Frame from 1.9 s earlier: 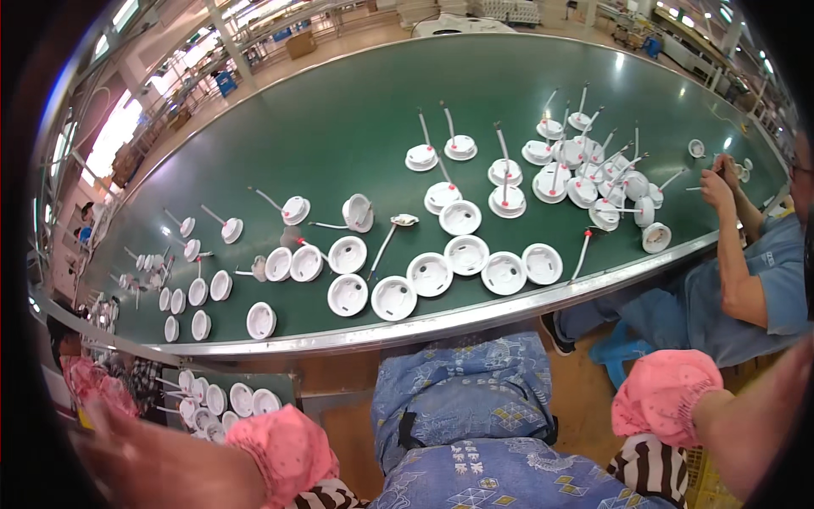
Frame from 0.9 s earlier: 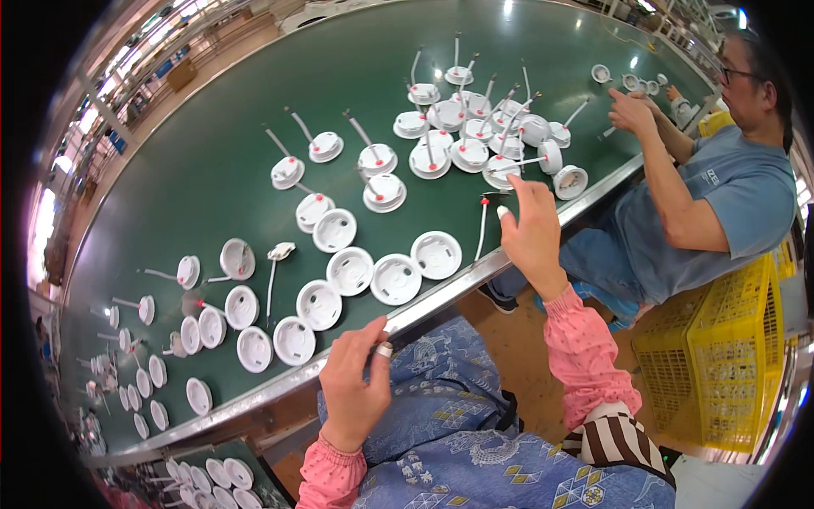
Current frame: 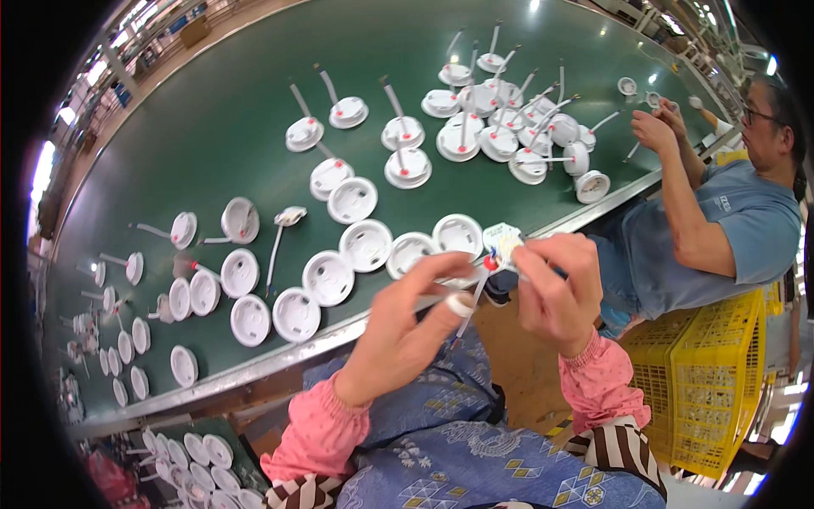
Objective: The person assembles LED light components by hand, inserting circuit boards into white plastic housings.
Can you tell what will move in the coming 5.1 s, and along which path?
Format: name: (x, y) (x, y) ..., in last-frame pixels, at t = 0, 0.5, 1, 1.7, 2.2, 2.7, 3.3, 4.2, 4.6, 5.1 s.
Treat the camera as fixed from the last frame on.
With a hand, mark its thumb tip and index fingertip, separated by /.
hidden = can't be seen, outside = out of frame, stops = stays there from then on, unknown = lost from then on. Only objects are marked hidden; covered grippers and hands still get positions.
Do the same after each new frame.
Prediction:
LED circuit board with white wire: (501, 244) (428, 354) (582, 313) (582, 314) (494, 352) (408, 337) (385, 341) (391, 354) (383, 371) (379, 393)
white round plastic housing: (458, 237) (458, 237) (458, 237) (439, 278) (388, 307) (385, 325) (382, 337) (388, 348) (384, 368) (379, 392)
left hand: (459, 297)/(460, 263) (418, 373)/(422, 358) (419, 323)/(437, 286) (431, 317)/(443, 240) (387, 342)/(390, 267) (393, 358)/(386, 285) (397, 367)/(377, 297) (362, 371)/(358, 294) (354, 384)/(351, 316) (362, 409)/(373, 397)
right hand: (526, 262)/(522, 247) (441, 346)/(424, 323) (584, 315)/(568, 294) (587, 318)/(569, 295) (509, 345)/(493, 316) (430, 337)/(418, 309) (409, 339)/(398, 319) (405, 356)/(397, 336) (399, 398)/(345, 356) (401, 421)/(364, 367)

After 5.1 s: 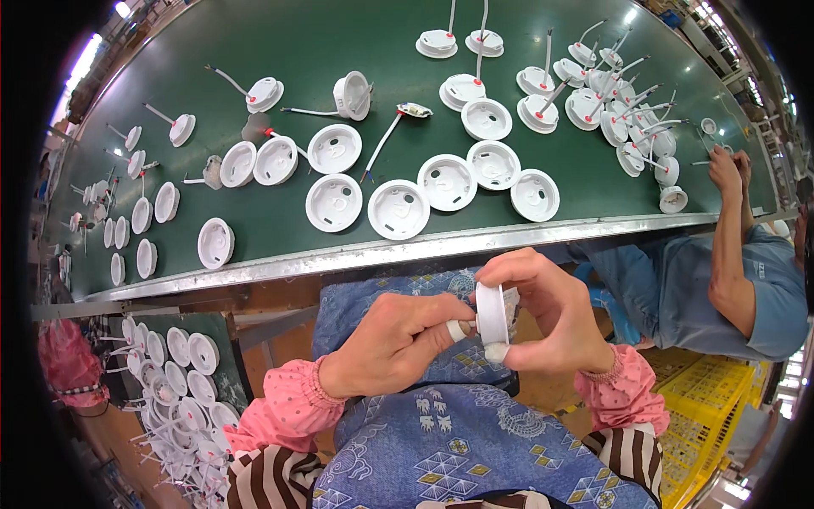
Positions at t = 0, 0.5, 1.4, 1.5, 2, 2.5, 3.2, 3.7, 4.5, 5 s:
LED circuit board with white wire: (507, 312) (495, 319) (438, 309) (437, 308) (428, 296) (426, 304) (425, 304) (413, 313) (397, 306) (391, 292)
white round plastic housing: (492, 314) (480, 322) (436, 302) (436, 301) (426, 299) (425, 311) (426, 308) (415, 320) (398, 314) (393, 299)
left hand: (462, 330)/(476, 321) (449, 340)/(459, 332) (424, 339)/(409, 261) (429, 337)/(411, 260) (420, 305)/(411, 267) (415, 305)/(412, 278) (413, 315)/(406, 272) (396, 320)/(408, 287) (381, 308)/(384, 272) (374, 312)/(378, 261)
right hand: (497, 352)/(488, 282) (484, 361)/(469, 283) (468, 329)/(472, 293) (464, 321)/(468, 294) (453, 305)/(453, 292) (444, 312)/(442, 279) (438, 304)/(446, 281) (421, 314)/(421, 295) (407, 307)/(411, 290) (406, 295)/(410, 272)

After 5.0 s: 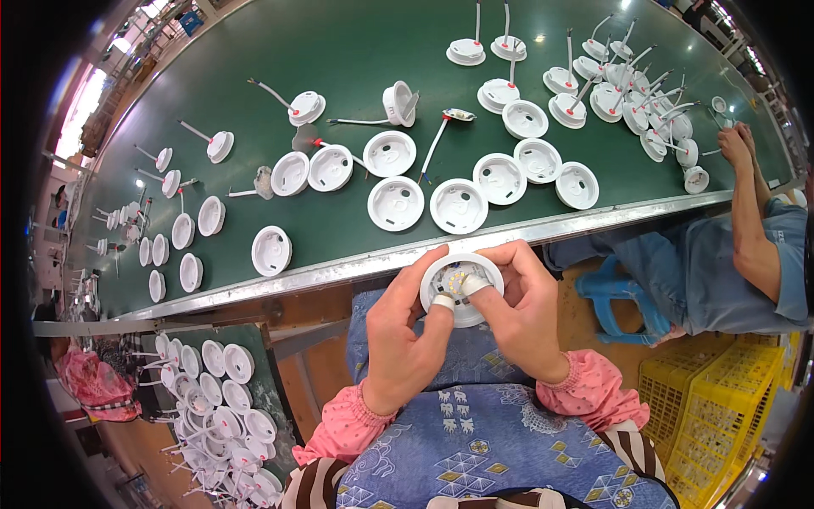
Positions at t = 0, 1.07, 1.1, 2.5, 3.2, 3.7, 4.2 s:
LED circuit board with white wire: (459, 282) (444, 270) (445, 269) (436, 285) (428, 284) (433, 291) hidden
white round plastic housing: (462, 289) (445, 277) (447, 276) (441, 285) (430, 292) (437, 297) (469, 290)
left hand: (443, 303)/(445, 254) (427, 273)/(440, 243) (429, 273)/(439, 243) (393, 277)/(399, 244) (411, 289)/(414, 249) (418, 294)/(415, 260) (431, 315)/(433, 298)
right hand: (474, 283)/(475, 261) (460, 264)/(455, 246) (460, 265)/(455, 247) (455, 269)/(448, 248) (445, 278)/(436, 257) (444, 283)/(433, 262) (487, 309)/(467, 248)

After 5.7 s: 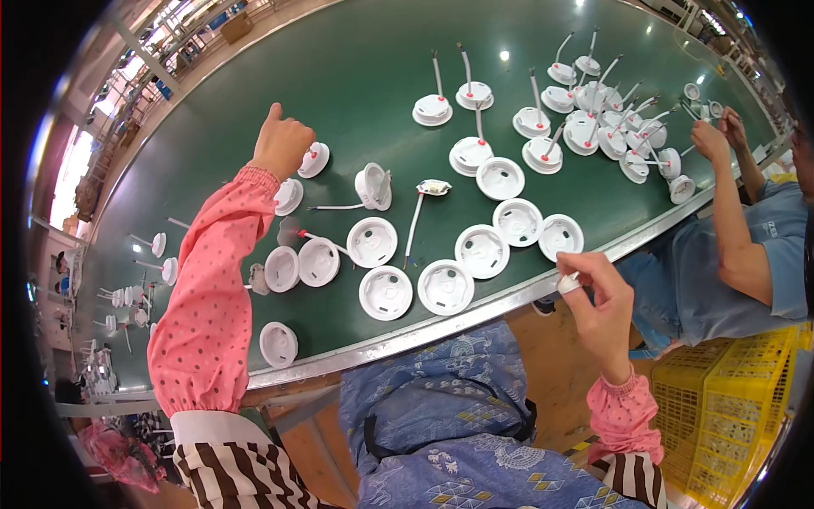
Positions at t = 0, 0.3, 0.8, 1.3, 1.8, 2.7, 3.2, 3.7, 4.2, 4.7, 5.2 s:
white round housing with wired LED board: (374, 186) (374, 186) (351, 199) (345, 326) (323, 356) (345, 373) (355, 390) (411, 330) (419, 310) (421, 320) (402, 328)
left hand: (294, 147)/(301, 146) (350, 197)/(359, 150) (362, 250)/(351, 150) (363, 381)/(348, 253) (340, 415)/(331, 283) (352, 439)/(324, 312) (360, 438)/(353, 336) (412, 374)/(390, 282) (420, 347)/(401, 259) (419, 345)/(400, 267) (396, 338)/(385, 280)
right hand: (566, 287)/(564, 258) (500, 231)/(481, 190) (434, 201)/(408, 154) (425, 322)/(364, 319) (381, 342)/(355, 298) (394, 381)/(386, 340) (412, 404)/(370, 410) (439, 340)/(445, 327) (443, 327)/(451, 310) (441, 347)/(441, 338) (433, 341)/(426, 334)

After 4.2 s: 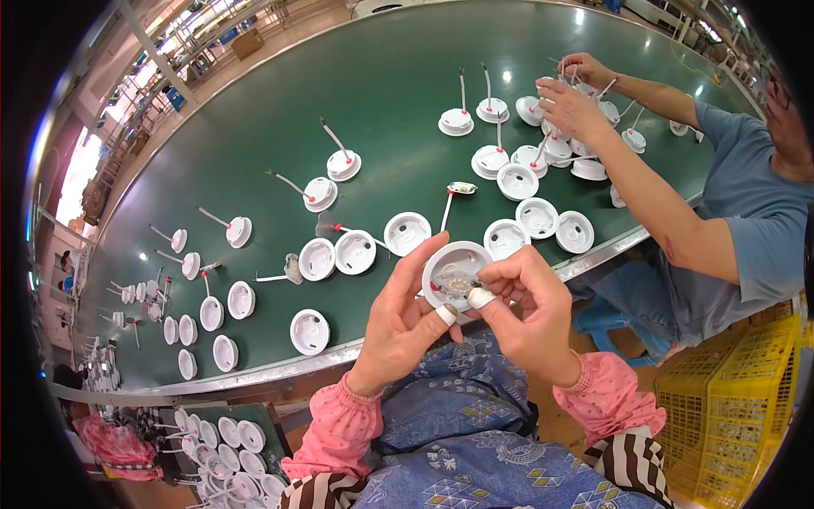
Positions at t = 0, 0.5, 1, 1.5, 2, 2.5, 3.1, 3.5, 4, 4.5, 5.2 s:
white round housing with wired LED board: (458, 277) (461, 284) (445, 291) (437, 314) (422, 333) (416, 350) (397, 337) (388, 358) (385, 356) (378, 351) (379, 351)
left hand: (459, 310)/(439, 238) (456, 312)/(441, 242) (437, 303)/(428, 253) (425, 319)/(421, 276) (414, 335)/(411, 295) (405, 348)/(405, 312) (389, 359)/(366, 314) (374, 358)/(370, 327) (372, 353)/(372, 325) (364, 355)/(360, 321) (347, 356)/(338, 320)
right hand: (476, 297)/(483, 279) (475, 313)/(480, 295) (468, 308)/(466, 295) (462, 319)/(461, 305) (461, 336)/(462, 304) (434, 342)/(427, 327) (409, 342)/(415, 325) (397, 349)/(394, 332) (391, 346)/(384, 334) (385, 340)/(384, 328) (385, 340)/(384, 325)

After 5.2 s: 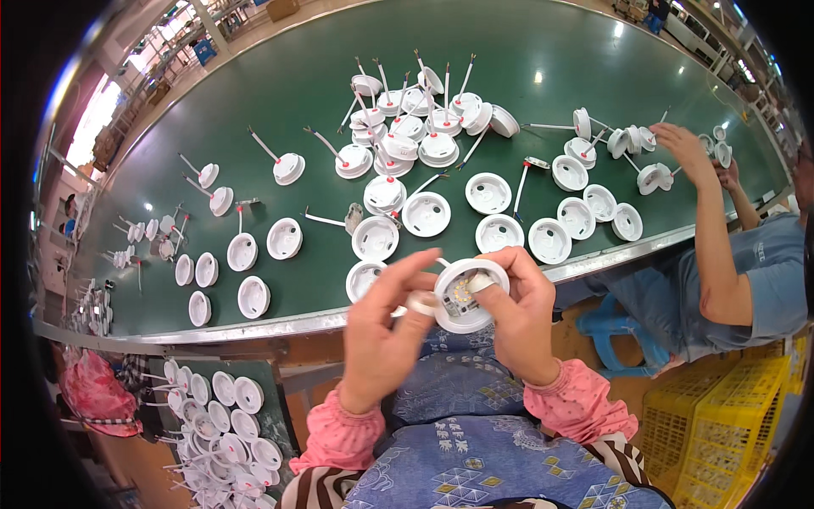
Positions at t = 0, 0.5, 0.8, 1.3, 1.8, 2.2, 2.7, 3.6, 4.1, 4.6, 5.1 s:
white round housing with wired LED board: (469, 295) (464, 316) (443, 335) (432, 341) (418, 345) (402, 371) (443, 340) (431, 349) (426, 350) (409, 301) (375, 313)
left hand: (437, 297)/(436, 256) (439, 322)/(444, 308) (409, 334)/(422, 323) (406, 349)/(410, 340) (401, 357)/(406, 350) (386, 381)/(388, 374) (395, 374)/(393, 369) (410, 365)/(419, 357) (363, 360)/(369, 350) (322, 336)/(305, 301) (359, 316)/(362, 282)
right hand: (478, 284)/(478, 269) (480, 335)/(464, 257) (450, 360)/(423, 302) (446, 363)/(422, 312) (424, 368)/(403, 309) (413, 388)/(384, 340) (451, 357)/(424, 303) (438, 376)/(420, 320) (430, 382)/(413, 321) (410, 335)/(402, 262) (387, 314)/(374, 288)

